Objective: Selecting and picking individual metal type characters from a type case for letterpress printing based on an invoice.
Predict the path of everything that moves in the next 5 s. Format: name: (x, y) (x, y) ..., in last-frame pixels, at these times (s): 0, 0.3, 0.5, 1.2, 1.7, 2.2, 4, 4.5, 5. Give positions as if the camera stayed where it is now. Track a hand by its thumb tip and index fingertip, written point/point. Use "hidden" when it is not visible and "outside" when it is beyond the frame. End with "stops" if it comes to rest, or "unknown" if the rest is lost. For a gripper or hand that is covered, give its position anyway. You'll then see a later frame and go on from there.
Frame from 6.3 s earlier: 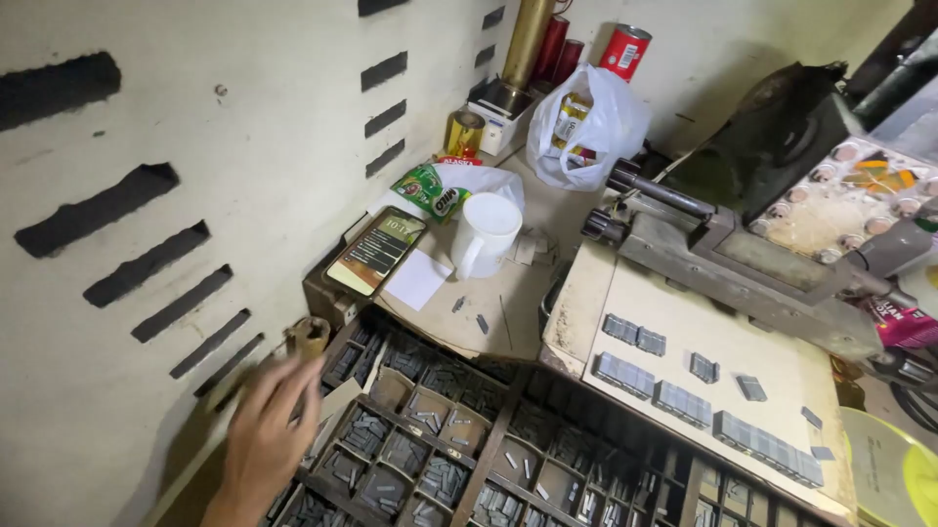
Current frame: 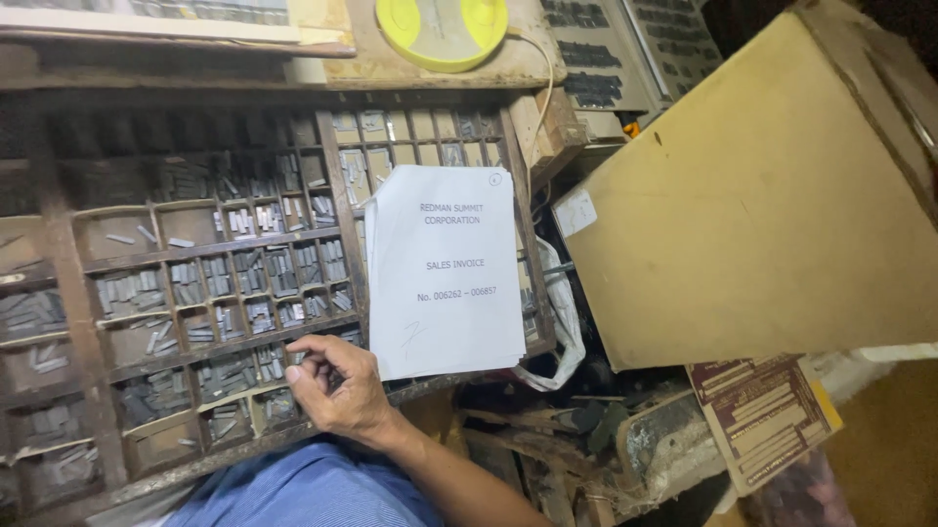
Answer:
right hand: (291, 371)/(286, 352) (292, 361)/(287, 341) (298, 356)/(295, 337) outside/(24, 443) outside outside outside outside (0, 443)/(22, 454)

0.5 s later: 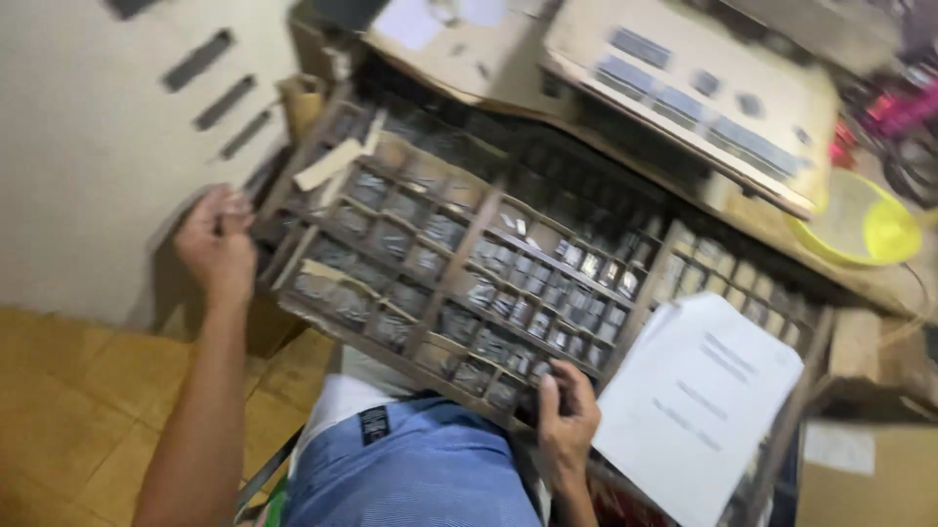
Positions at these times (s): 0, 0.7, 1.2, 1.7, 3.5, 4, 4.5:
left hand: (230, 203)/(229, 188) (211, 190)/(212, 198) (221, 183)/(220, 194) (221, 184)/(221, 193) unknown
right hand: (548, 379)/(552, 363) (389, 311)/(396, 307) (349, 273)/(354, 272) (349, 270)/(353, 265) (363, 274)/(359, 272) (358, 279)/(348, 272) (359, 291)/(358, 304)

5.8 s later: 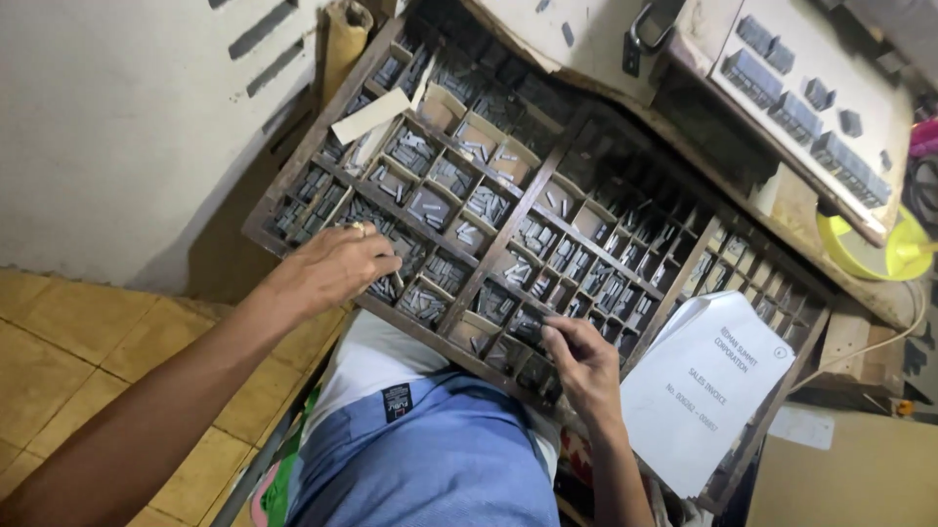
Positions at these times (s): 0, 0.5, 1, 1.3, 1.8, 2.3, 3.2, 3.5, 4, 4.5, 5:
small bunch of metal type pieces: hidden hidden hidden hidden hidden hidden hidden hidden hidden (512, 332) (515, 357)
left hand: (386, 277)/(376, 277) (351, 265)/(375, 272) (371, 273)/(375, 271) (363, 276)/(371, 269) (370, 270)/(374, 265) (361, 272)/(374, 270) (364, 258)/(384, 253) (370, 261)/(394, 258) (388, 255)/(388, 259) (380, 254)/(396, 235) (355, 265)/(387, 260)
right hand: (544, 331)/(542, 318) (528, 368)/(522, 357) (441, 275)/(433, 267) (405, 273)/(411, 271) (404, 266)/(421, 263) (441, 258)/(452, 250) (418, 240)/(419, 234) (450, 233)/(450, 227) (454, 271)/(457, 262) (519, 340)/(511, 323) (530, 361)/(523, 344)

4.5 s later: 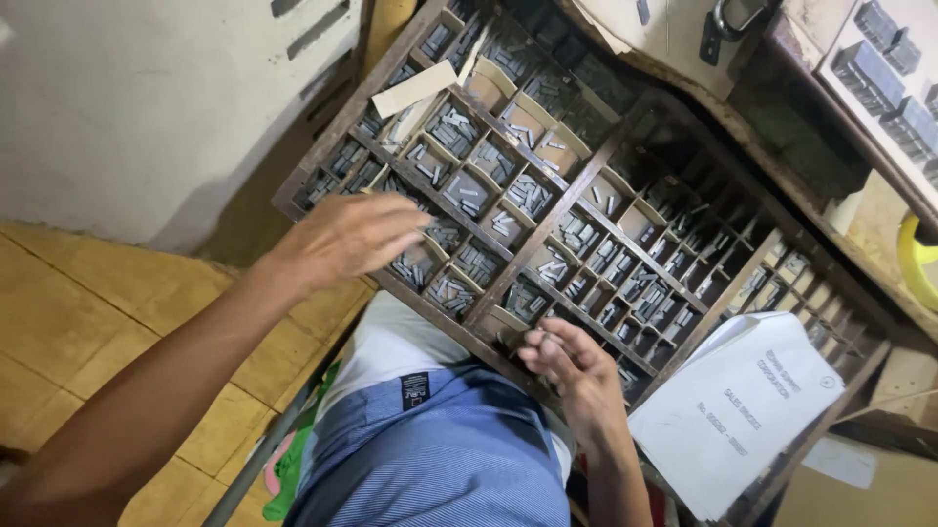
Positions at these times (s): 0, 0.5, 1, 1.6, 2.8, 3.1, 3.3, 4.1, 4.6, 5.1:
small bunch of metal type pieces: (539, 334) (539, 360) (563, 356) (609, 376) (585, 333) (581, 326) (579, 326) (589, 331) (586, 335) (507, 266)
left hand: (408, 239)/(426, 221) (380, 248)/(414, 245) (506, 338)/(523, 328) (577, 373)/(607, 373) (579, 339)/(593, 323) (574, 329)/(587, 310) (573, 328)/(585, 306) (585, 334)/(606, 314) (575, 344)/(597, 320) (505, 227)/(508, 208)
right hand: (546, 344)/(538, 324) (555, 366)/(548, 347) (575, 366)/(572, 350) (613, 376)/(608, 369) (632, 385)/(627, 372) (629, 379)/(623, 366) (628, 378)/(623, 366) (618, 371)/(617, 364) (611, 379)/(604, 368) (606, 376)/(600, 368)

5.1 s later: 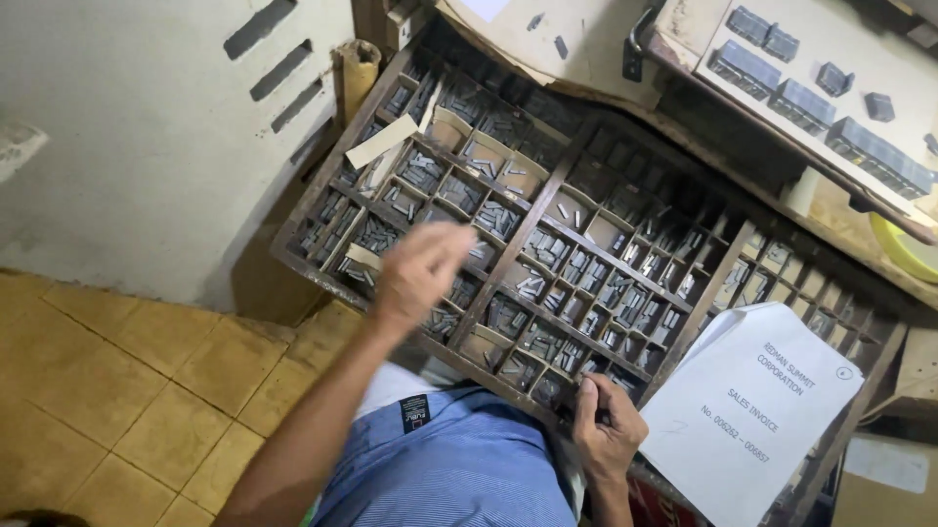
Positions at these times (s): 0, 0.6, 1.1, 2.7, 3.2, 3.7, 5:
small bunch of metal type pieces: (474, 283) (374, 215) (392, 222) hidden hidden hidden (433, 276)
left hand: (466, 248)/(467, 231) (375, 223)/(380, 207) (390, 226)/(396, 220) unknown
right hand: (590, 383)/(585, 376) (588, 381)/(583, 376) (587, 379)/(582, 373) (600, 381)/(599, 374) (601, 381)/(597, 375) (593, 382)/(589, 373) (507, 312)/(507, 305)

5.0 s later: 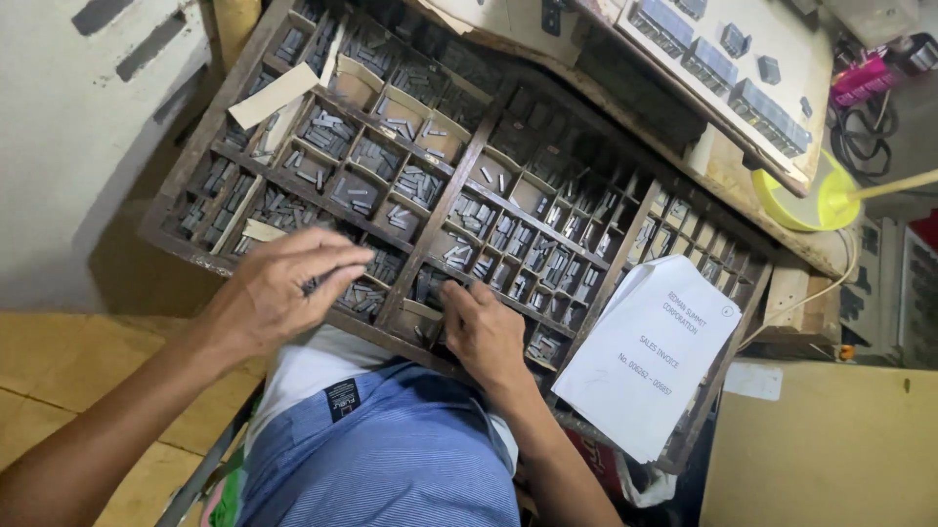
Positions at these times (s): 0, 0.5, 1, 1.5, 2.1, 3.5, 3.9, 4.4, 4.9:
small bunch of metal type pieces: (365, 265) (394, 285) (406, 279) (475, 326) (475, 332) (407, 273) (410, 281) (426, 293) (465, 335)
small metal type piece: hidden hidden hidden hidden hidden hidden hidden (494, 320) (490, 339)
left hand: (351, 267)/(368, 256) (386, 290)/(403, 276) (397, 283)/(412, 272) (465, 333)/(485, 314) (468, 345)/(479, 307) (403, 281)/(412, 263) (410, 285)/(421, 268) (416, 296)/(431, 289) (461, 352)/(466, 313)
right hand: (446, 294)/(445, 286) (432, 287)/(432, 276) (459, 278)/(454, 278) (493, 328)/(488, 327) (492, 348)/(475, 335) (466, 313)/(464, 307) (439, 288)/(443, 290) (499, 330)/(497, 312) (499, 347)/(496, 332)

